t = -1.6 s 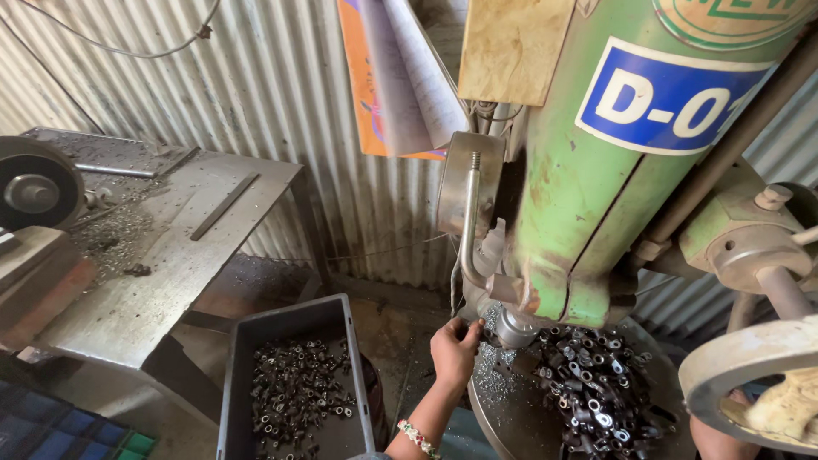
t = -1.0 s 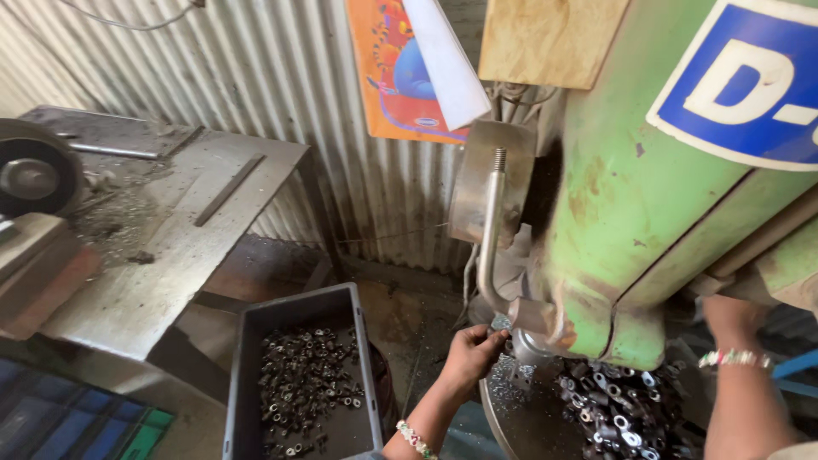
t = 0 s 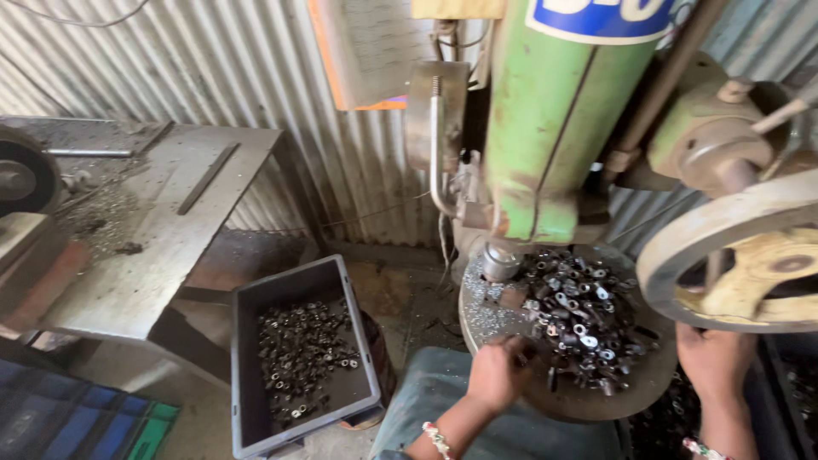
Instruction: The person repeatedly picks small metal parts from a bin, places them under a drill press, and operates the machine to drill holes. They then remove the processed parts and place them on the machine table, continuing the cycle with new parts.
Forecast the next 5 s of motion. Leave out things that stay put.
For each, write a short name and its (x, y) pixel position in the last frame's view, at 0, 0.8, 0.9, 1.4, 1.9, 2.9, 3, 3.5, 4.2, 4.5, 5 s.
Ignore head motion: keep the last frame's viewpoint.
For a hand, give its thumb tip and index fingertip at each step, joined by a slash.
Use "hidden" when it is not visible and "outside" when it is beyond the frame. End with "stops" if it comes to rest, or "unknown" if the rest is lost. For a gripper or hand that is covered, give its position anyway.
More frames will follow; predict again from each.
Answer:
small dark metal part: hidden hidden hidden (472, 312) (477, 287) (452, 272) (466, 278) (476, 287) (479, 284) (473, 279) hidden
drill press feed lever: (713, 271) (718, 259) (726, 230) (727, 229) (728, 245) (728, 238) (725, 243) (731, 241) hidden hidden hidden
left hand: (531, 357)/(527, 347) (559, 367)/(560, 353) (562, 369)/(563, 355) (476, 313)/(475, 305) (475, 285)/(479, 280) (452, 268)/(451, 278) (459, 269)/(457, 282) (462, 277)/(464, 288) (481, 279)/(483, 288) (481, 262)/(482, 273) (365, 307)/(376, 298)
right hand: (680, 306)/(696, 294) (676, 303)/(703, 294) (676, 304)/(705, 300) (678, 308)/(704, 287) (676, 301)/(697, 294) (687, 316)/(702, 283) (693, 323)/(709, 294) (695, 315)/(709, 293) (655, 201)/(661, 202) (655, 214)/(669, 233) (672, 304)/(694, 299)

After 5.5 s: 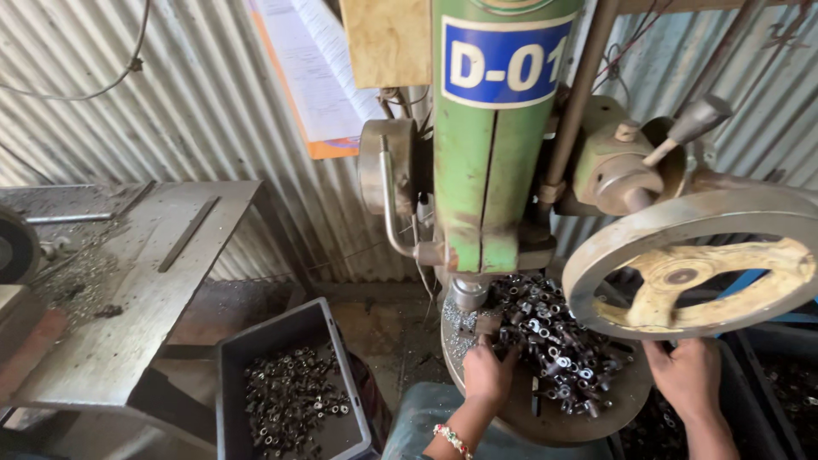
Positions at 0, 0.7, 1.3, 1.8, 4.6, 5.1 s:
drill press feed lever: hidden hidden (689, 262) hidden hidden (682, 239)
left hand: (516, 348)/(495, 346) (443, 316)/(443, 308) (449, 313)/(457, 311) (462, 319)/(461, 318) (511, 356)/(497, 344) (447, 318)/(446, 311)
right hand: (642, 331)/(658, 317) (644, 330)/(655, 310) (654, 319)/(673, 304) (623, 229)/(637, 219) unknown

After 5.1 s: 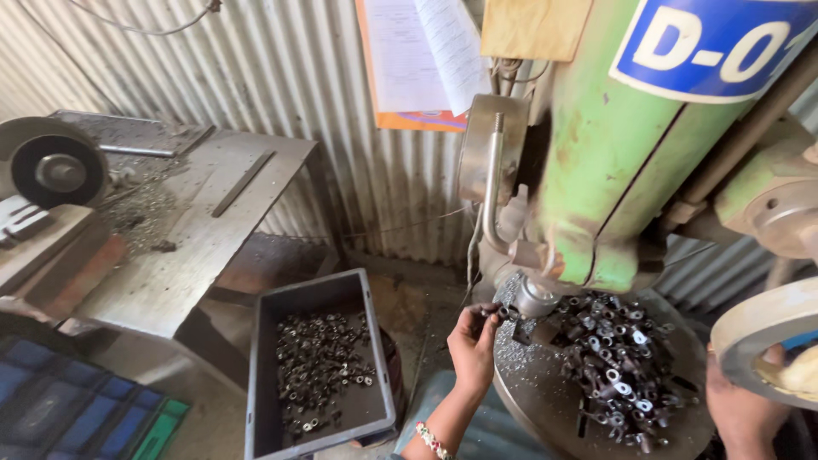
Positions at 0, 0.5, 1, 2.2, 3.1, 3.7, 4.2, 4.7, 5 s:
small dark metal part: (500, 312) (510, 316) (509, 317) (511, 312) (410, 294) hidden hidden hidden hidden
drill press feed lever: (777, 279) (781, 300) hidden (782, 286) hidden hidden hidden hidden hidden
left hand: (493, 315)/(492, 307) (505, 314)/(507, 311) (507, 313)/(510, 312) (507, 300)/(504, 314) (406, 300)/(417, 306) (558, 387)/(552, 373) (575, 364)/(555, 336) (572, 373)/(547, 346) (549, 358)/(530, 342)
right hand: (713, 350)/(747, 351) (709, 347)/(740, 349) (696, 234)/(716, 221) (739, 326)/(738, 324) (676, 318)/(683, 323) (707, 356)/(736, 367) (691, 351)/(709, 347) unknown

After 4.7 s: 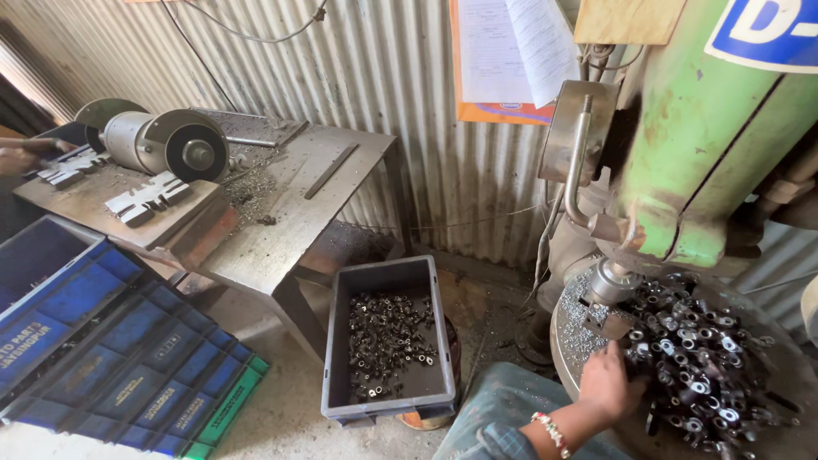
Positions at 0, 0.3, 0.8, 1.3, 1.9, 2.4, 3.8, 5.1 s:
small dark metal part: hidden hidden (566, 336) (561, 325) (554, 311) (574, 308) (573, 308) hidden
left hand: (649, 380)/(622, 350) (623, 360)/(602, 342) (575, 335)/(572, 333) (597, 373)/(611, 359) (552, 309)/(555, 301) (572, 304)/(574, 305) (571, 295)/(566, 309) (540, 322)/(540, 323)

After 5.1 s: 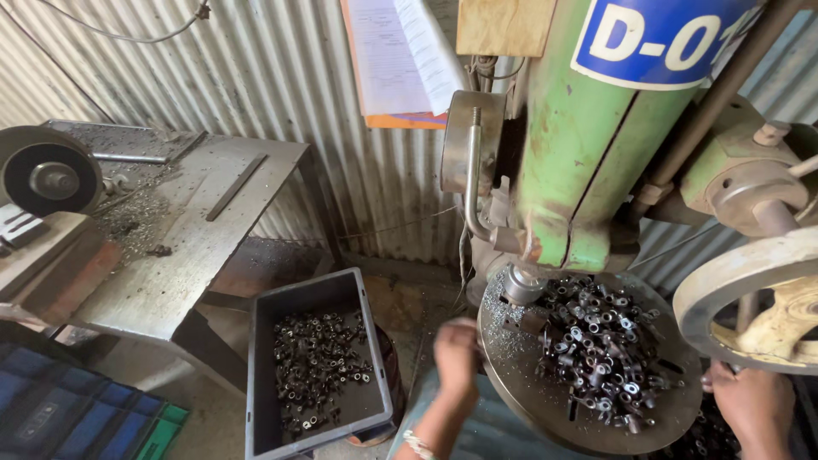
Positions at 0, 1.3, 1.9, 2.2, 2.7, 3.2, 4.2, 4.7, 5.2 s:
small dark metal part: hidden (493, 298) (495, 303) (494, 306) (497, 310) (476, 301) (497, 310) (493, 301) (477, 307)
drill press feed lever: (746, 307) (746, 294) (758, 277) (759, 285) (754, 276) (749, 268) (721, 293) (731, 292) (742, 289)
left hand: (465, 324)/(466, 324) (492, 300)/(491, 296) (494, 311)/(495, 300) (495, 307)/(496, 300) (495, 313)/(495, 309) (478, 298)/(478, 302) (492, 302)/(493, 313) (494, 295)/(491, 304) (457, 296)/(460, 309)
right hand: (714, 358)/(718, 366) (713, 359)/(710, 370) (706, 369)/(734, 342) (707, 361)/(722, 346) (677, 233)/(683, 233) (704, 331)/(723, 310) (686, 296)/(688, 296) (675, 235)/(689, 226) (708, 330)/(744, 297)

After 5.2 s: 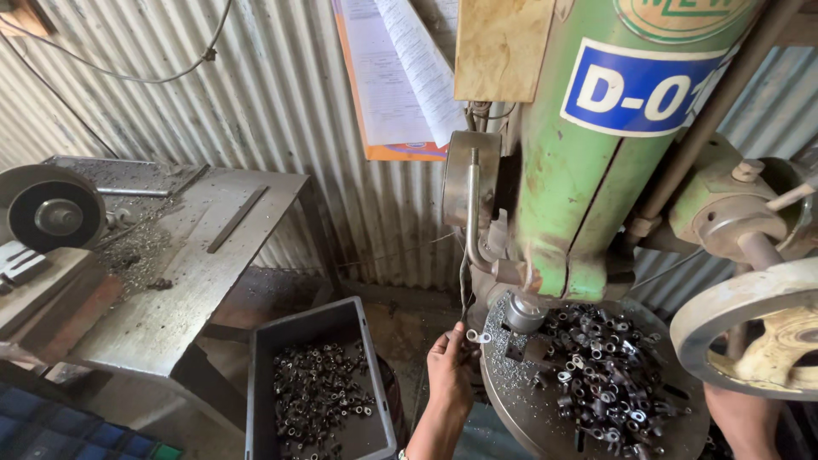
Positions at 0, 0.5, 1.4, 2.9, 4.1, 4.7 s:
small dark metal part: (478, 336) (495, 344) (456, 329) hidden hidden hidden
drill press feed lever: (739, 313) (739, 301) (734, 318) (746, 283) (741, 329) (737, 343)
left hand: (457, 326)/(462, 338) (478, 337)/(479, 337) (428, 339)/(431, 332) (502, 327)/(503, 326) (475, 317)/(473, 333) (485, 315)/(482, 330)
right hand: (709, 355)/(741, 320) (704, 349)/(732, 327) (700, 345)/(726, 327) (704, 360)/(738, 347) (710, 375)/(724, 369) (710, 395)/(715, 369)

